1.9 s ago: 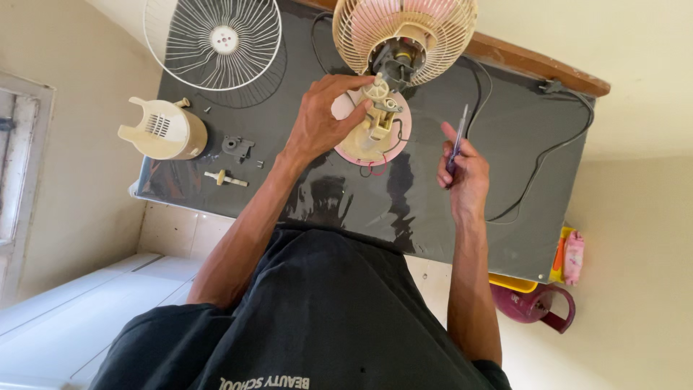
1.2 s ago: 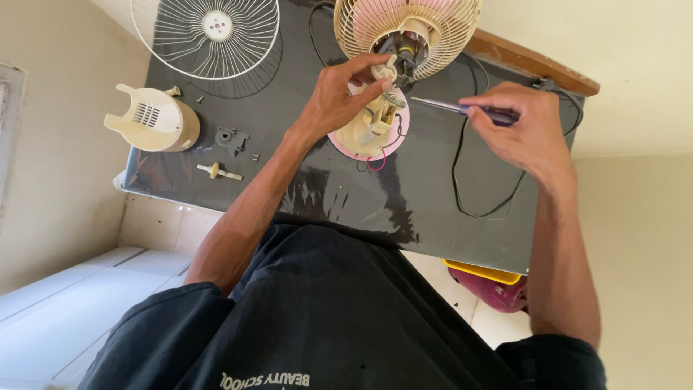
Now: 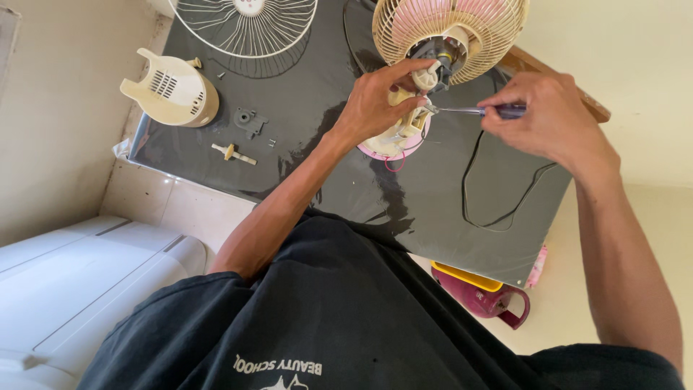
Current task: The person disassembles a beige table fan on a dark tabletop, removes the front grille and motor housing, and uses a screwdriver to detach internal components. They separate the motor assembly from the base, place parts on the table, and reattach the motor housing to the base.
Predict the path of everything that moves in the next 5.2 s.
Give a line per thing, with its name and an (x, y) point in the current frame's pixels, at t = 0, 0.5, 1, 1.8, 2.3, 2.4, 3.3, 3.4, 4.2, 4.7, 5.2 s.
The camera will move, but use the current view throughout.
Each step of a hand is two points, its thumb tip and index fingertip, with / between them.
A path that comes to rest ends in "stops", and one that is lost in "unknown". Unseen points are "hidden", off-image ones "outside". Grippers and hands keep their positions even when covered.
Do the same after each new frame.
purple-handled screwdriver: (485, 110) (477, 91) (467, 88) (460, 91) (456, 97) (456, 97) (449, 99) (461, 95) (491, 79) (495, 82) (496, 84)
right hand: (490, 118)/(484, 105) (484, 88)/(483, 88) (477, 89)/(480, 86) (477, 87)/(481, 93) (481, 92)/(494, 93) (478, 95)/(494, 94) (465, 77)/(477, 74) (482, 74)/(480, 70) (503, 47)/(528, 43) (514, 46)/(532, 39) (508, 58)/(530, 47)

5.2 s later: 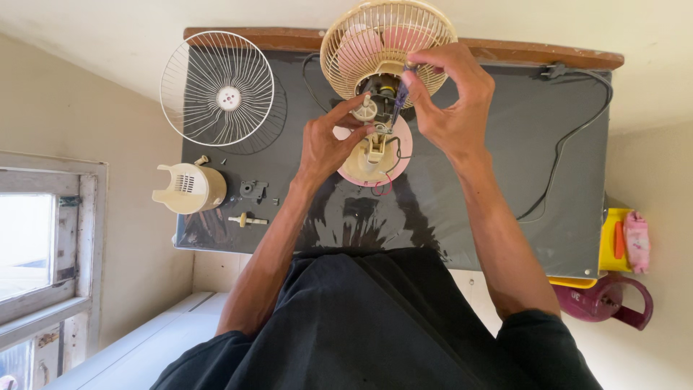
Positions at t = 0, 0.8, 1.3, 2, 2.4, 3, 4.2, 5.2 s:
purple-handled screwdriver: (401, 97) (406, 93) (409, 94) (414, 91) (415, 96) (411, 92) stops
right hand: (401, 73)/(414, 58) (416, 68)/(421, 55) (414, 82)/(430, 68) (424, 71)/(430, 59) (413, 78)/(429, 62) (413, 66)/(417, 53) (420, 67)/(425, 56) (425, 61)/(430, 47)

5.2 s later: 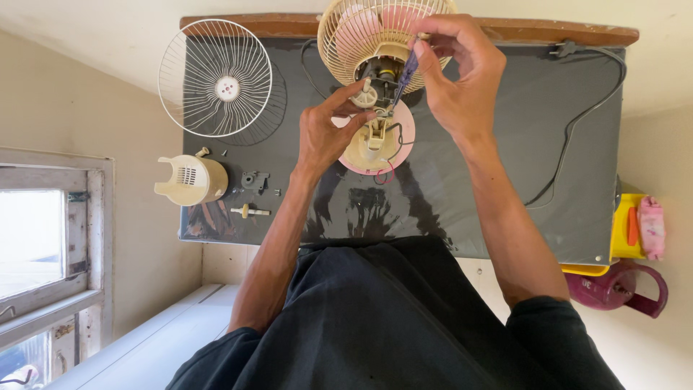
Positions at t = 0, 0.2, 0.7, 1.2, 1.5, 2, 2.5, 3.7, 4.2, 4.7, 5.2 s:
purple-handled screwdriver: (406, 74) (408, 73) (409, 71) (410, 73) (429, 85) (441, 109) (434, 128) (369, 199) (335, 213) (333, 210) (335, 208)
white plastic gear with metal link arm: (365, 95) (366, 95) (367, 95) (363, 97) (359, 104) (354, 120) (336, 127) (308, 193) (291, 223) (291, 215) (293, 209)
left hand: (372, 115)/(363, 78) (373, 115)/(363, 79) (373, 117)/(364, 81) (369, 115)/(359, 81) (366, 125)/(354, 88) (363, 140)/(348, 105) (349, 146)/(331, 111) (318, 203)/(302, 180) (303, 229)/(287, 212) (300, 222)/(285, 204) (300, 218)/(286, 197)
right hand: (417, 43)/(421, 27) (422, 45)/(425, 24) (425, 47)/(429, 28) (421, 47)/(433, 26) (449, 70)/(469, 50) (479, 96)/(503, 78) (478, 126)/(490, 107) (347, 206)/(343, 187) (315, 226)/(308, 212) (313, 217)/(310, 211) (315, 213)/(313, 207)

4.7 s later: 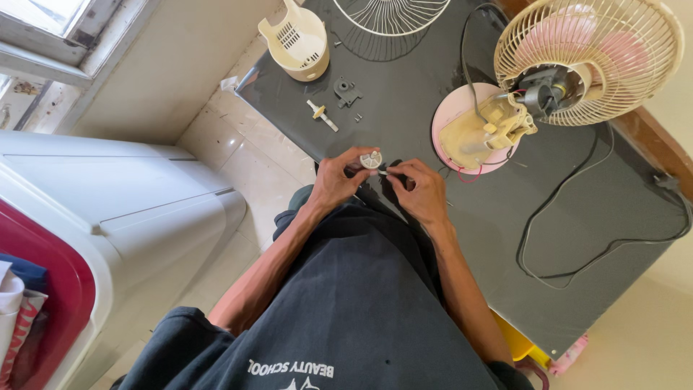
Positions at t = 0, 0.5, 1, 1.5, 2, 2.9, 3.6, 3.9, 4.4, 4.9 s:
purple-handled screwdriver: (412, 183) (414, 182) (424, 182) (421, 174) (418, 162) (433, 152) (434, 157) (406, 126) (417, 87) (416, 81)
white plastic gear with metal link arm: (371, 160) (376, 157) (376, 155) (376, 144) (371, 132) (358, 130) (361, 126) (369, 109) (384, 72) (380, 68)
left hand: (373, 172)/(374, 148) (376, 169)/(381, 142) (374, 164)/(376, 136) (370, 156)/(376, 125) (365, 143)/(365, 116) (362, 143)/(353, 114) (359, 138)/(354, 111) (360, 121)/(363, 93) (373, 83)/(381, 52) (363, 77)/(382, 50)
right hand: (389, 177)/(391, 169) (392, 174)/(394, 167) (393, 170)/(395, 163) (392, 160)/(394, 155) (390, 144)/(393, 141) (383, 125)/(382, 121) (381, 134)/(383, 130) (387, 119)/(391, 114) (402, 83)/(409, 80) (403, 77)/(407, 73)

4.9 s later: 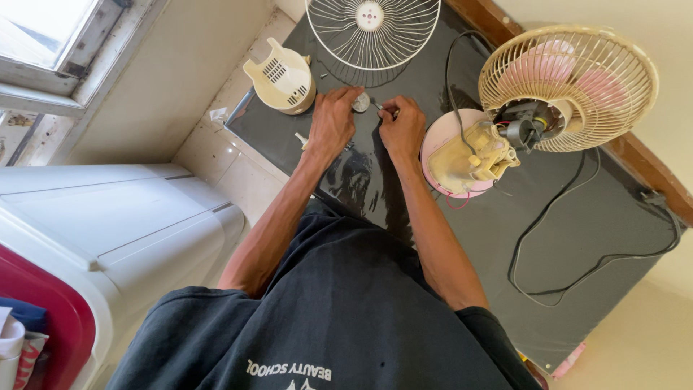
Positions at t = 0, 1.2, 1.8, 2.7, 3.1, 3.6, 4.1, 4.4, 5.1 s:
purple-handled screwdriver: (395, 114) (398, 111) (397, 115) (404, 161) (410, 188) (430, 234) (442, 259) (445, 264) (456, 259)
white plastic gear with metal link arm: (361, 102) (358, 99) (356, 99) (353, 112) stops
left hand: (344, 113)/(361, 87) (341, 111)/(356, 88) (343, 113)/(355, 91) (352, 143)/(360, 123) (371, 189)/(382, 176) (371, 207)/(383, 194) (365, 216)/(377, 203) (364, 218)/(377, 206) (374, 218)/(387, 208)
right hand: (383, 111)/(387, 107) (385, 107)/(388, 101) (385, 111)/(389, 99) (394, 153)/(396, 145) (401, 179)/(401, 172) (412, 207)/(412, 200) (424, 230)/(421, 223) (429, 239)/(425, 230) (436, 234)/(435, 230)

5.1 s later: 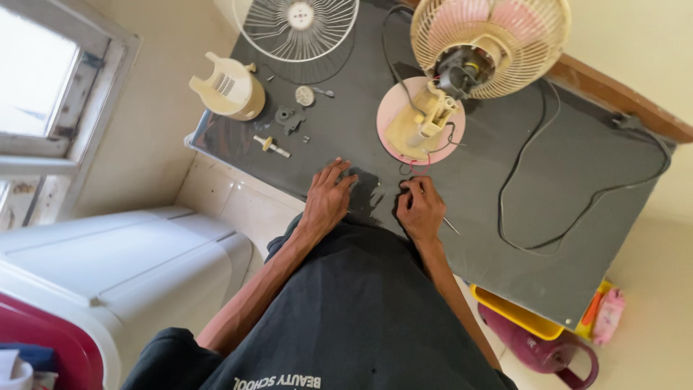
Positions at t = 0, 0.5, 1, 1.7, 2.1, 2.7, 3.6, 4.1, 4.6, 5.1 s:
purple-handled screwdriver: (431, 209) (451, 210) (452, 209) (452, 208) (450, 208) (450, 204) (452, 204) (453, 203) stops
left hand: (345, 190)/(355, 177) (367, 187)/(375, 170) (367, 187)/(375, 169) (369, 187)/(376, 168) (368, 186)/(374, 168) (366, 186)/(375, 167) (372, 183)/(377, 166) (371, 184)/(377, 166) (372, 183)/(379, 165) (375, 177)/(381, 160)
right hand: (407, 191)/(404, 186) (422, 194)/(419, 184) (424, 190)/(419, 182) (425, 188)/(424, 179) (424, 188)/(426, 178) (422, 189)/(426, 183) (422, 189)/(426, 177) (422, 186)/(426, 175) (424, 187)/(428, 177) (427, 192)/(432, 179)

